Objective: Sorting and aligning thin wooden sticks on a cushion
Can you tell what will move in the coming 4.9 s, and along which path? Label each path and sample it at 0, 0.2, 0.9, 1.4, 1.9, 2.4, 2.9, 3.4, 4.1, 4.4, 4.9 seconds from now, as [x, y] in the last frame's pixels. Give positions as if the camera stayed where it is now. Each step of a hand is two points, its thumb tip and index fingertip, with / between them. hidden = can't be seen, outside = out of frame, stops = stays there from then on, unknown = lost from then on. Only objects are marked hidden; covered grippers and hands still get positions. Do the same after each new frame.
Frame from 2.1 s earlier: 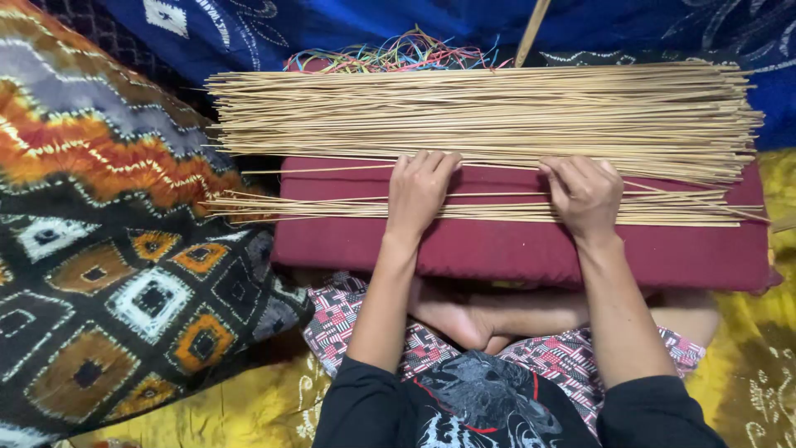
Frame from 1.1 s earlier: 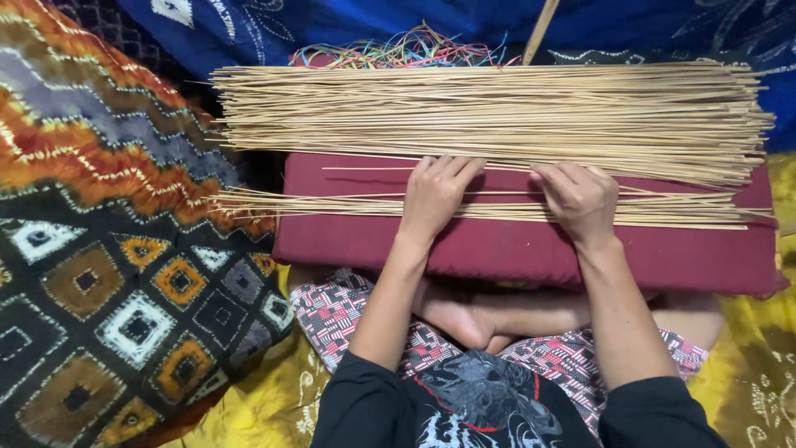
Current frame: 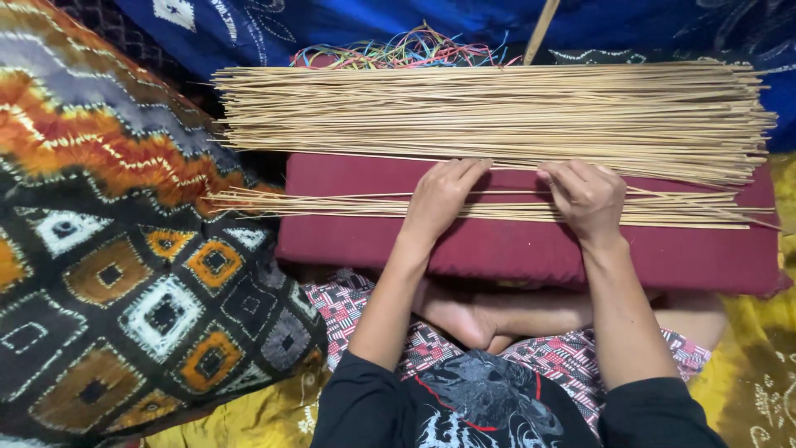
thin wooden stick: [668, 197] [669, 188] [661, 191] [642, 181] [604, 177] [573, 169] [533, 167] [500, 163] [453, 160] [442, 160] [440, 161]
left hand: [473, 174]/[490, 164] [462, 169]/[479, 160] [455, 166]/[469, 160] [462, 169]/[476, 165] [442, 161]/[460, 155] [459, 160]/[472, 156] [459, 162]/[475, 160] [443, 158]/[461, 153] [457, 160]/[463, 156] [468, 164]/[474, 162] [459, 161]/[468, 156]

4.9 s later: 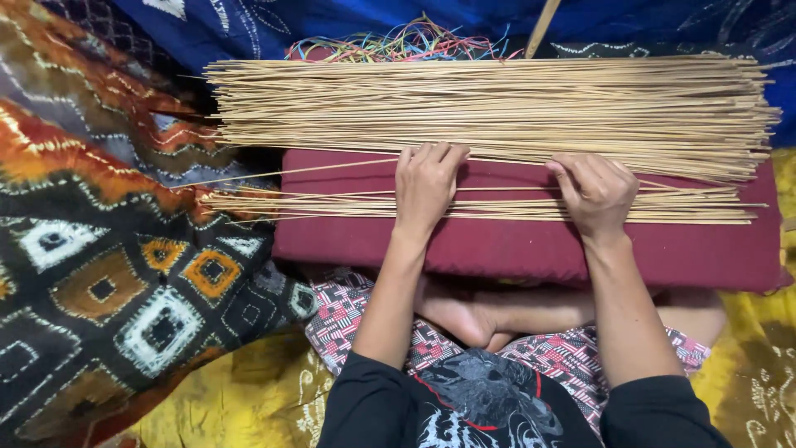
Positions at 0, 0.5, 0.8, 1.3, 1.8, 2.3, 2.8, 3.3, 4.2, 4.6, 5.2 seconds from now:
thin wooden stick: [442, 158] [399, 159] [402, 161] [369, 153] [356, 169] [352, 159] [398, 157] [421, 162] [445, 159] [466, 160] [513, 161]
left hand: [461, 159]/[470, 153] [485, 169]/[489, 161] [468, 162]/[477, 157] [487, 167]/[488, 159] [477, 164]/[481, 162] [497, 167]/[498, 164] [465, 159]/[470, 157] [498, 173]/[492, 167] [474, 162]/[472, 159] [483, 166]/[481, 163] [467, 159]/[473, 156]
right hand: [548, 160]/[552, 160] [532, 169]/[534, 168] [545, 165]/[547, 165] [535, 169]/[535, 168] [532, 172]/[528, 168] [531, 174]/[520, 170] [559, 158]/[557, 153] [531, 171]/[529, 167] [559, 159]/[556, 159] [540, 165]/[538, 162] [557, 158]/[556, 155]

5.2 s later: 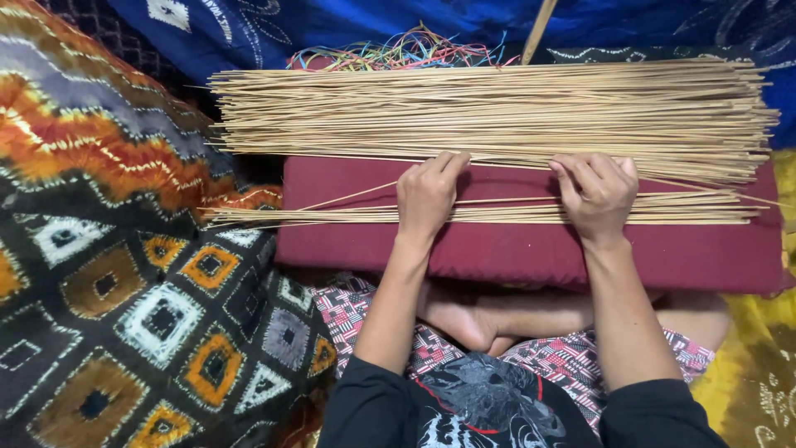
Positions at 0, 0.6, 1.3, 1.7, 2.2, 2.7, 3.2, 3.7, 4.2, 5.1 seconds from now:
thin wooden stick: [510, 165] [533, 166] hidden hidden hidden hidden hidden hidden hidden hidden
thin wooden stick: hidden hidden hidden hidden hidden hidden hidden [360, 188] [328, 197] [391, 181]
left hand: [464, 164]/[470, 161] [454, 165]/[453, 165] [423, 211]/[424, 203] [438, 176]/[436, 164] [474, 142]/[473, 137] [469, 129]/[462, 126] [469, 132]/[476, 122] [486, 197]/[490, 190] [477, 199]/[486, 195] [463, 187]/[469, 178]
right hand: [553, 162]/[552, 159] [556, 170]/[553, 165] [576, 215]/[582, 206] [586, 173]/[578, 164] [550, 140]/[551, 134] [558, 131]/[561, 128] [563, 126]/[570, 121] [529, 194]/[530, 190] [527, 197]/[521, 196] [538, 188]/[538, 181]

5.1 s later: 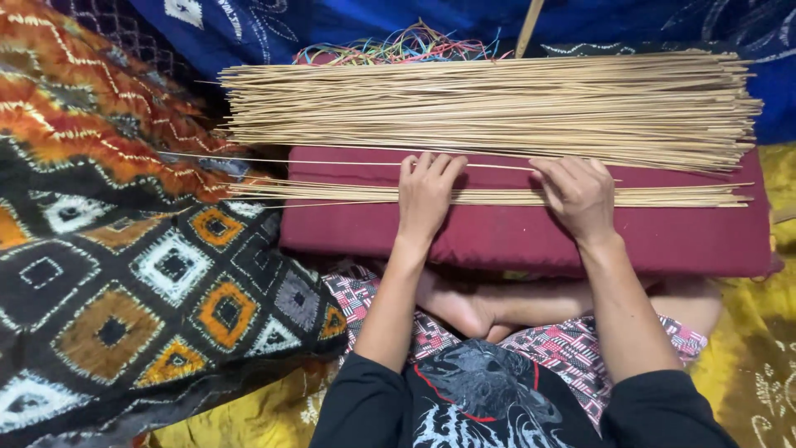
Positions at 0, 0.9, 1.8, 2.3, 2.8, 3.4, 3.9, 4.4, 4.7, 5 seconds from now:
thin wooden stick: [392, 164] [476, 160] [506, 160] [520, 155] [532, 164] [574, 164] [594, 172] [614, 176] [638, 173] [666, 175]
left hand: [460, 169]/[466, 161] [453, 164]/[461, 160] [451, 161]/[460, 156] [450, 160]/[456, 155] [456, 165]/[464, 161] [450, 162]/[458, 160] [457, 164]/[464, 162] [445, 161]/[454, 158] [451, 165]/[461, 163] [451, 166]/[462, 166]
right hand: [532, 170]/[532, 164] [551, 160]/[548, 156] [548, 162]/[545, 157] [551, 158]/[550, 153] [536, 166]/[536, 163] [540, 162]/[542, 158] [533, 167]/[531, 164] [547, 163]/[545, 157] [538, 166]/[537, 165] [529, 170]/[532, 168]

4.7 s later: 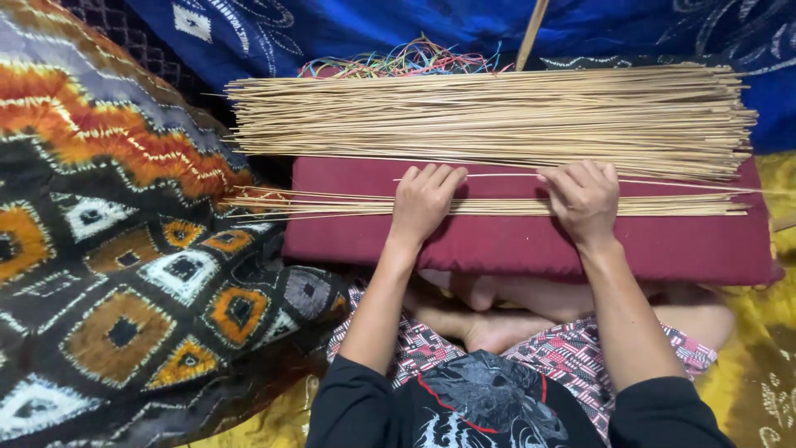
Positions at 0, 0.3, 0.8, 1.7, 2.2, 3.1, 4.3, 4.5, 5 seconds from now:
thin wooden stick: [641, 182] [668, 183] [651, 189] [627, 177] [582, 169] [529, 174] [510, 174] [496, 161] [490, 163]
left hand: [456, 175]/[466, 173] [456, 176]/[467, 176] [447, 175]/[460, 173] [430, 170]/[449, 162] [445, 167]/[456, 161] [452, 174]/[461, 173] [462, 174]/[463, 171] [445, 167]/[448, 163] [449, 169]/[450, 165]
right hand: [541, 176]/[540, 175] [533, 180]/[535, 178] [540, 174]/[541, 171] [548, 167]/[547, 165] [557, 165]/[554, 165] [535, 174]/[537, 171] [535, 174]/[538, 174] [554, 164]/[559, 163] [554, 164]/[553, 163]

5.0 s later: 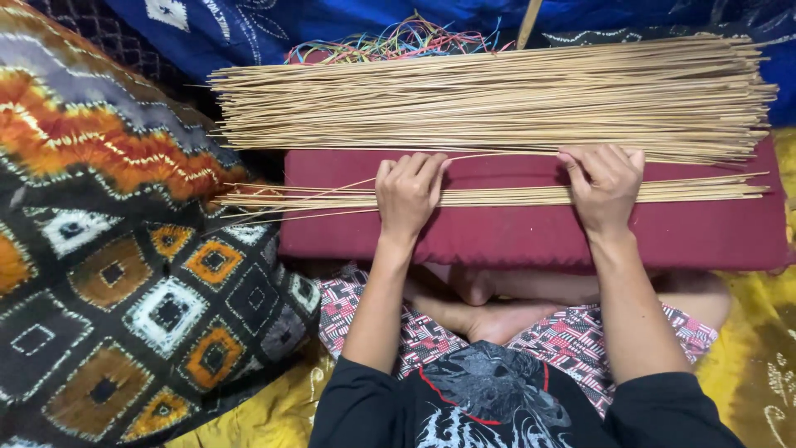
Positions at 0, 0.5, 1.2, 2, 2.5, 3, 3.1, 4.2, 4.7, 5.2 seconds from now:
thin wooden stick: [491, 154] [487, 166] [485, 165] [494, 167] [502, 174] hidden hidden hidden hidden hidden
small bundle of wooden sticks: [495, 197] [495, 197] [495, 197] [495, 197] [495, 197] [505, 205] [506, 203] [552, 102] [682, 81] [597, 106]
left hand: [448, 164]/[448, 159] [461, 173]/[461, 166] [457, 167]/[457, 164] [470, 171]/[464, 168] [477, 176]/[466, 170] [471, 208]/[458, 202] [468, 204]/[457, 201] [233, 175]/[208, 164] [585, 213]/[586, 145] [545, 188]/[542, 197]
right hand: [560, 154]/[559, 152] [548, 165]/[548, 161] [544, 166]/[545, 163] [543, 166]/[543, 167] [607, 203]/[617, 163] [587, 211]/[600, 199] [589, 208]/[603, 199] [770, 182]/[774, 179] [705, 91]/[617, 115] [547, 124]/[538, 148]

